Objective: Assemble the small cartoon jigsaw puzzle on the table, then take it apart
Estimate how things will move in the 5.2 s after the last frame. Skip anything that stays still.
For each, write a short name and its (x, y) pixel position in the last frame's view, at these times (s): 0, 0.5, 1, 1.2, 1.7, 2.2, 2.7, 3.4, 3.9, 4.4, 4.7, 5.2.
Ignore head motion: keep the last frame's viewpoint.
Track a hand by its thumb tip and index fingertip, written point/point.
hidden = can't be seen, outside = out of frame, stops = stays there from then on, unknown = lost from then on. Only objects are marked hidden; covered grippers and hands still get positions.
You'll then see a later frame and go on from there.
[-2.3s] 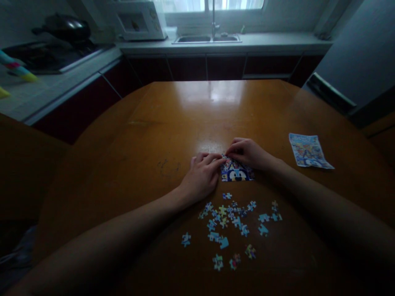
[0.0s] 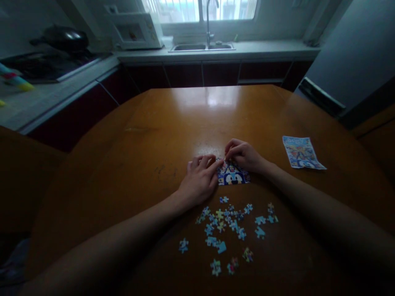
right hand: (234, 156)/(227, 162) (233, 156)/(227, 163) (233, 157)/(227, 163) (234, 154)/(227, 159) (243, 141)/(237, 142) (221, 183)/(215, 188) (228, 206)/(228, 213) (223, 209)/(222, 213) (223, 209)/(223, 213) (224, 209)/(222, 212) (224, 211)/(222, 214) (226, 232)/(220, 226)

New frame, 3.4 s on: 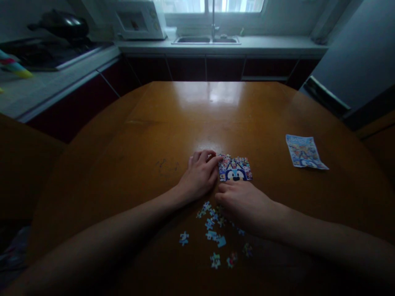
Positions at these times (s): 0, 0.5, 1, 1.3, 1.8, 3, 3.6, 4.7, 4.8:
right hand: (224, 204)/(222, 208) (223, 204)/(223, 209) (225, 205)/(222, 208) (224, 207)/(222, 210) (226, 228)/(220, 221) (226, 207)/(221, 210) (226, 208)/(222, 211) (232, 153)/(231, 155) (233, 153)/(232, 155)

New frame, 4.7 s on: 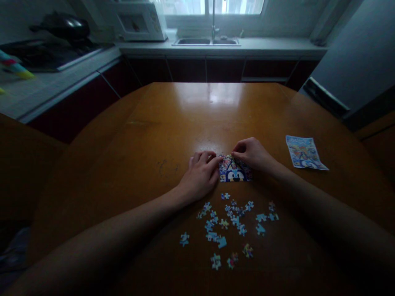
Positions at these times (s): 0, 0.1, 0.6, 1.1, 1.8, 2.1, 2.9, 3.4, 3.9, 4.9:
yellow-green jigsaw piece: (231, 155) (232, 155) (233, 155) (232, 155) (230, 155) (230, 156) (239, 143) (239, 143) (239, 143) (258, 186)
right hand: (233, 154)/(231, 155) (233, 154)/(232, 156) (235, 152)/(233, 154) (235, 152)/(232, 155) (232, 158)/(233, 157) (232, 158)/(234, 156) (239, 142)/(239, 143) (239, 143)/(238, 142) (240, 142)/(239, 141) (260, 185)/(256, 187)

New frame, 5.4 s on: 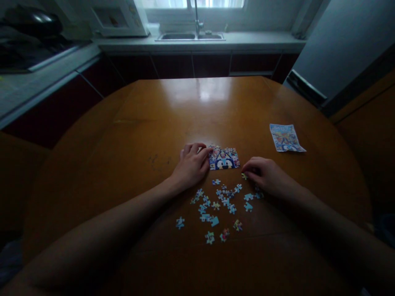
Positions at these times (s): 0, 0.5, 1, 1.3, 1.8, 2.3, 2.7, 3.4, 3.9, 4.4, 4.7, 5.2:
yellow, blue and red jigsaw piece: (238, 225) (238, 225) (237, 214) (236, 206) (235, 193) (220, 143) (218, 146) stops
right hand: (247, 173)/(243, 175) (245, 178)/(242, 180) (237, 223)/(239, 226) (241, 225)/(237, 231) (242, 196)/(240, 206) (221, 143)/(219, 143) (220, 146)/(218, 147) (223, 142)/(221, 143) (227, 147)/(221, 151) (229, 145)/(222, 150) (230, 140)/(222, 146) (229, 145)/(222, 150)

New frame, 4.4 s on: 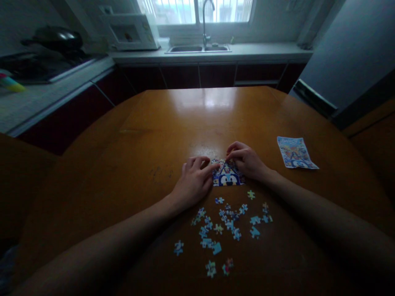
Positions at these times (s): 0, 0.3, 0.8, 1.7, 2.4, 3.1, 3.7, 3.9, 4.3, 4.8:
right hand: (234, 159)/(226, 164) (235, 154)/(227, 159) (234, 158)/(227, 164) (233, 158)/(225, 162) (231, 154)/(226, 156) (263, 185)/(262, 187) (266, 207)/(264, 209) (271, 200)/(260, 198) (269, 206)/(266, 208) (270, 208)/(270, 212)

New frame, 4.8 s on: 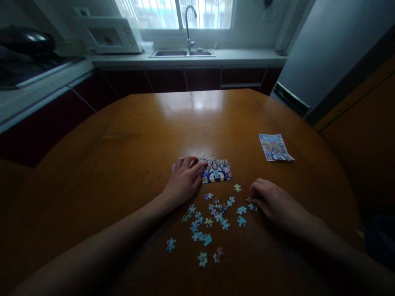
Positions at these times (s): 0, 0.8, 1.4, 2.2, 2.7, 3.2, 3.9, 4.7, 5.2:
orange patterned jigsaw piece: (249, 199) (232, 156) (217, 158) stops
left hand: (200, 172)/(207, 164) (200, 173)/(207, 165) (200, 174)/(208, 165) (200, 173)/(208, 165) (200, 173)/(208, 165) (200, 173)/(208, 165) (200, 173)/(208, 165) (201, 171)/(205, 156) (205, 176)/(206, 162)
right hand: (255, 199)/(255, 203) (234, 157)/(232, 159) (220, 157)/(218, 160) (219, 157)/(218, 159) (226, 153)/(220, 159) stops

